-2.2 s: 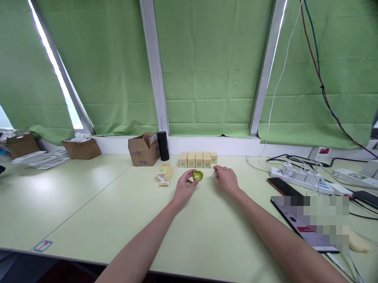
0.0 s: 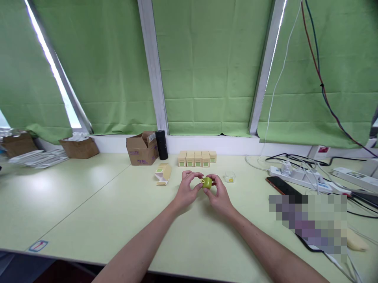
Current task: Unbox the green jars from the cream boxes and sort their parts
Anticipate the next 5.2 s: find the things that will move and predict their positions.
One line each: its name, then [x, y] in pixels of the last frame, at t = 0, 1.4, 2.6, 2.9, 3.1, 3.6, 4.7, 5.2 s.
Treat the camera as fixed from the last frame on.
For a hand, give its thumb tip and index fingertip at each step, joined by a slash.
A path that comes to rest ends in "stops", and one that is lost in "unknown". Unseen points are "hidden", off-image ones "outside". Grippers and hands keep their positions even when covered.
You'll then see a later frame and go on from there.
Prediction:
left hand: [202, 184]/[204, 177] [201, 183]/[202, 185] [204, 189]/[203, 176] stops
right hand: [205, 188]/[206, 178] [205, 188]/[205, 178] [208, 189]/[205, 176] [210, 190]/[204, 182] [210, 190]/[203, 182] [211, 186]/[203, 186] [213, 185]/[208, 188] [212, 184]/[208, 188]

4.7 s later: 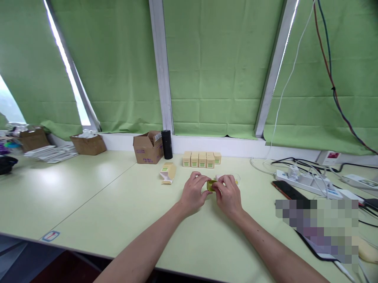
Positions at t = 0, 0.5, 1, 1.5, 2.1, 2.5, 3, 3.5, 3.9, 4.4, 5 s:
green jar lid: [211, 186] [210, 185] [198, 174] [193, 172] [193, 170] [194, 169] [191, 168] [193, 166] [193, 172] stops
tiny pale yellow insert: hidden hidden [215, 181] [205, 175] stops
left hand: [211, 191]/[213, 182] [210, 189]/[211, 181] [197, 179]/[196, 170] [193, 176]/[190, 167] [193, 175]/[190, 167] [193, 168]/[192, 171] [191, 168]/[191, 173] [193, 169]/[194, 170] [191, 175]/[194, 179] [191, 175]/[192, 178] [191, 175]/[190, 168]
right hand: [218, 186]/[213, 189] [217, 185]/[213, 188] [219, 182]/[215, 184] [208, 175]/[204, 176] [209, 185]/[206, 186] [208, 198]/[205, 197] [207, 197]/[205, 197] [207, 197]/[205, 197] [207, 197]/[205, 197] [207, 197]/[205, 197] [220, 185]/[215, 180]

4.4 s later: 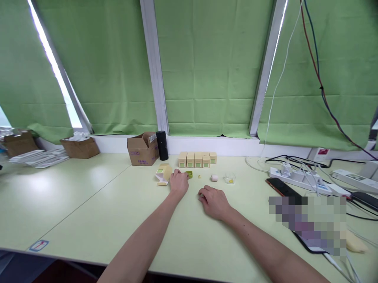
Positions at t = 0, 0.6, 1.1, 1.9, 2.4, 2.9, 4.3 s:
left hand: [187, 176]/[188, 179] [186, 176]/[186, 169] [188, 177]/[190, 171] [187, 177]/[190, 171] [187, 177]/[190, 171] [187, 176]/[190, 169] [185, 173]/[188, 167]
right hand: [202, 198]/[200, 197] [215, 185]/[211, 181] [230, 180]/[232, 169] [216, 179]/[214, 175] [217, 179]/[213, 174] [216, 166]/[213, 157] [217, 161]/[219, 150]

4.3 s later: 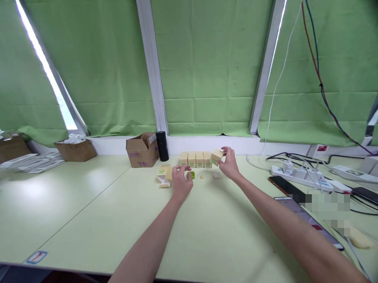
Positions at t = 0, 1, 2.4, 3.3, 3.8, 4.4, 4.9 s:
cream box with green label: [217, 157] [209, 189] [209, 182] [213, 186] [215, 188] stops
left hand: [188, 174]/[191, 168] [199, 188]/[205, 183] [205, 189]/[206, 178] [211, 192]/[215, 184] [209, 195]/[214, 184] [212, 197]/[211, 185] [212, 196]/[208, 177]
right hand: [220, 160]/[222, 149] [216, 194]/[214, 183] [220, 185]/[220, 174] [218, 192]/[217, 176] [222, 190]/[220, 176] [227, 185]/[216, 176] [230, 188]/[216, 181]

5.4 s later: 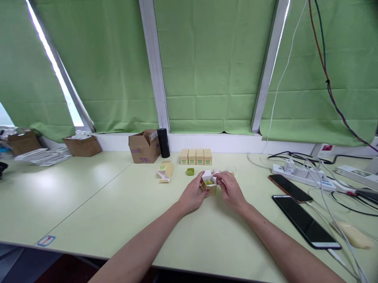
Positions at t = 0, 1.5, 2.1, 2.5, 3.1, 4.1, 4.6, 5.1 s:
cream box with green label: [210, 185] [210, 186] [209, 179] [205, 173] [196, 170] [206, 180] [212, 173] [211, 174]
green-lidded clear jar: [209, 182] [211, 185] [213, 180] [220, 178] [214, 189] stops
left hand: [207, 191]/[205, 173] [209, 192]/[213, 175] [203, 186]/[211, 171] [198, 182]/[200, 164] [196, 171]/[192, 166] [198, 178]/[203, 176] [202, 184]/[206, 168] [209, 183]/[207, 169]
right hand: [220, 181]/[213, 178] [215, 186]/[213, 186] [216, 177]/[217, 180] [223, 172]/[224, 175] [215, 181]/[216, 185] [210, 185]/[208, 180] [217, 176]/[215, 174] [215, 176]/[214, 174]

